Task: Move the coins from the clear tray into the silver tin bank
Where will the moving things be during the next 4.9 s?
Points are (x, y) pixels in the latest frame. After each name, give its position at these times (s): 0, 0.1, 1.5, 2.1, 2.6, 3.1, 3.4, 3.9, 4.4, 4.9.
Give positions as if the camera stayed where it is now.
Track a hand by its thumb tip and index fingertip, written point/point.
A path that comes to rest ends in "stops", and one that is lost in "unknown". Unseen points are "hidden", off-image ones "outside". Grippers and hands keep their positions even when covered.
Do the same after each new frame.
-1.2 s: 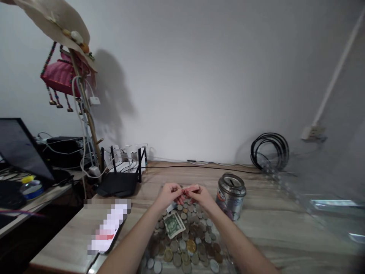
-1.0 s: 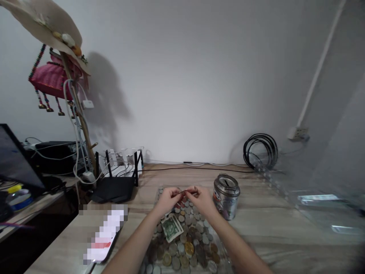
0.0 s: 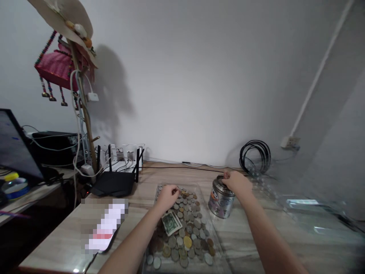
blue-green banknote: hidden hidden (171, 203) (181, 199) (180, 193) (185, 191) (188, 185) (233, 176) stops
left hand: (178, 191)/(180, 195) (178, 192)/(181, 194) (170, 198)/(173, 197) (180, 198)/(184, 195) (184, 193)/(181, 196) (185, 191)/(181, 197) (184, 188)/(183, 196) (177, 190)/(179, 195) stops
right hand: (224, 179)/(226, 181) (223, 179)/(226, 182) (222, 185)/(223, 180) (181, 194)/(177, 193) (182, 194)/(179, 194) (185, 190)/(185, 190) (187, 186)/(187, 187) (232, 178)/(233, 181) (231, 179)/(231, 181) (230, 180)/(232, 184)

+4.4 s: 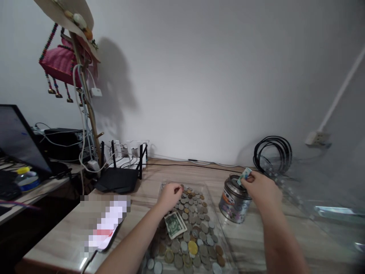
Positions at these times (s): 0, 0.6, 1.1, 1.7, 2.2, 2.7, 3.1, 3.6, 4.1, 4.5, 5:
US one-dollar bill: (175, 225) (175, 225) (175, 225) (176, 225) (183, 222) (182, 207) (187, 196) (188, 194) (190, 191) (192, 189) (246, 177)
left hand: (181, 189)/(183, 195) (181, 190)/(183, 195) (181, 189)/(183, 194) (177, 211)/(177, 206) (177, 225)/(178, 218) (185, 194)/(186, 191) (188, 188)/(185, 195) (188, 187)/(185, 195) (187, 186)/(184, 196) (189, 192)/(185, 195) (184, 184)/(183, 189)
right hand: (244, 179)/(245, 182) (243, 181)/(245, 185) (238, 176)/(242, 176) (235, 175)/(239, 183) (211, 178)/(211, 181) (188, 204)/(184, 199) (190, 195)/(190, 195) (190, 192)/(187, 190) (191, 191)/(190, 190) (189, 189)/(187, 187) (241, 174)/(241, 175)

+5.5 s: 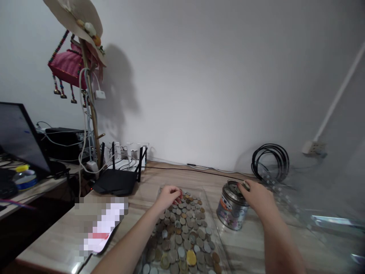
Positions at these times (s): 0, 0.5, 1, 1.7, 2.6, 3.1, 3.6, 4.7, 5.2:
handful of coins: hidden hidden hidden hidden hidden (176, 228) (175, 239) (165, 232) (178, 218)
left hand: (181, 192)/(181, 196) (182, 192)/(182, 196) (179, 192)/(181, 196) (177, 193)/(181, 195) (181, 239)/(178, 216) (171, 238)/(177, 232) (168, 252)/(174, 245) (167, 217)/(166, 221) (178, 209)/(181, 210)
right hand: (239, 184)/(241, 187) (237, 182)/(239, 185) (240, 177)/(240, 181) (237, 176)/(234, 179) (187, 236)/(181, 220) (180, 260)/(175, 235) outside outside/(197, 262) (196, 234)/(192, 229)

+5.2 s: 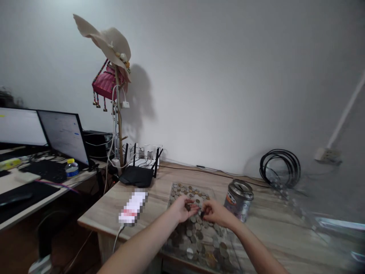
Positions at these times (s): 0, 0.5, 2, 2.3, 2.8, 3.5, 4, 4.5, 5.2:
handful of coins: (190, 206) (193, 192) (194, 193) (194, 199) (192, 199) (192, 196) (192, 199) stops
dark coin: hidden hidden (199, 191) (203, 186) (241, 184) hidden hidden hidden hidden
silver coin: hidden hidden hidden hidden hidden hidden hidden (199, 193) (243, 185)
left hand: (190, 200)/(193, 200) (195, 185)/(198, 184) (201, 187)/(196, 192) (202, 192)/(202, 198) (198, 195)/(199, 193) (199, 195)/(198, 192) (195, 199)/(199, 194) (202, 192)/(197, 194) (197, 201)/(199, 195)
right hand: (206, 219)/(202, 216) (195, 187)/(193, 194) (198, 193)/(198, 197) (206, 184)/(204, 188) (242, 185)/(241, 186) (197, 192)/(194, 192) (245, 186)/(243, 184) (208, 184)/(206, 185) (245, 185)/(243, 185)

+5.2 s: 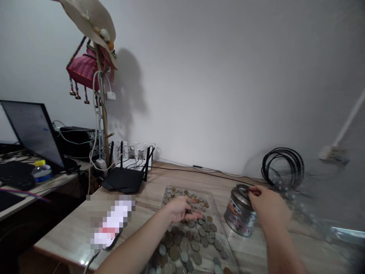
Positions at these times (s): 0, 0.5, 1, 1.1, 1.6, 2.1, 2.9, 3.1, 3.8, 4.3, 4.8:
left hand: (193, 211)/(196, 203) (195, 199)/(194, 192) (195, 195)/(199, 200) (191, 194)/(196, 200) (186, 191)/(196, 202) (186, 189)/(202, 206) (181, 188)/(191, 194) (182, 187)/(192, 194) (197, 214)/(195, 213) (188, 231)/(190, 207) unknown
right hand: (251, 192)/(248, 191) (203, 192)/(201, 196) (220, 185)/(216, 183) (241, 185)/(239, 185) (218, 187)/(214, 186) (189, 214)/(185, 210) (235, 183)/(233, 181) (195, 202)/(190, 200) (249, 190)/(247, 193) (197, 204)/(194, 196) (192, 234)/(185, 219)

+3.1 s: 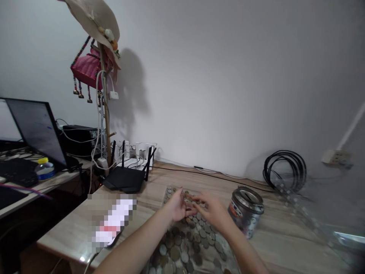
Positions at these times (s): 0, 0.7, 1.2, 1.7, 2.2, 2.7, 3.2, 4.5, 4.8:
handful of coins: hidden hidden hidden hidden (184, 217) (185, 221) (184, 224) (189, 271) (188, 218)
left hand: (183, 187)/(193, 195) (198, 215)/(196, 214) (188, 232)/(191, 207) unknown
right hand: (196, 203)/(191, 201) (251, 192)/(249, 195) (198, 205)/(195, 197) (192, 235)/(185, 220) (197, 238)/(192, 235) (208, 250)/(203, 244) (224, 256)/(211, 241) outside (204, 226)/(203, 227)

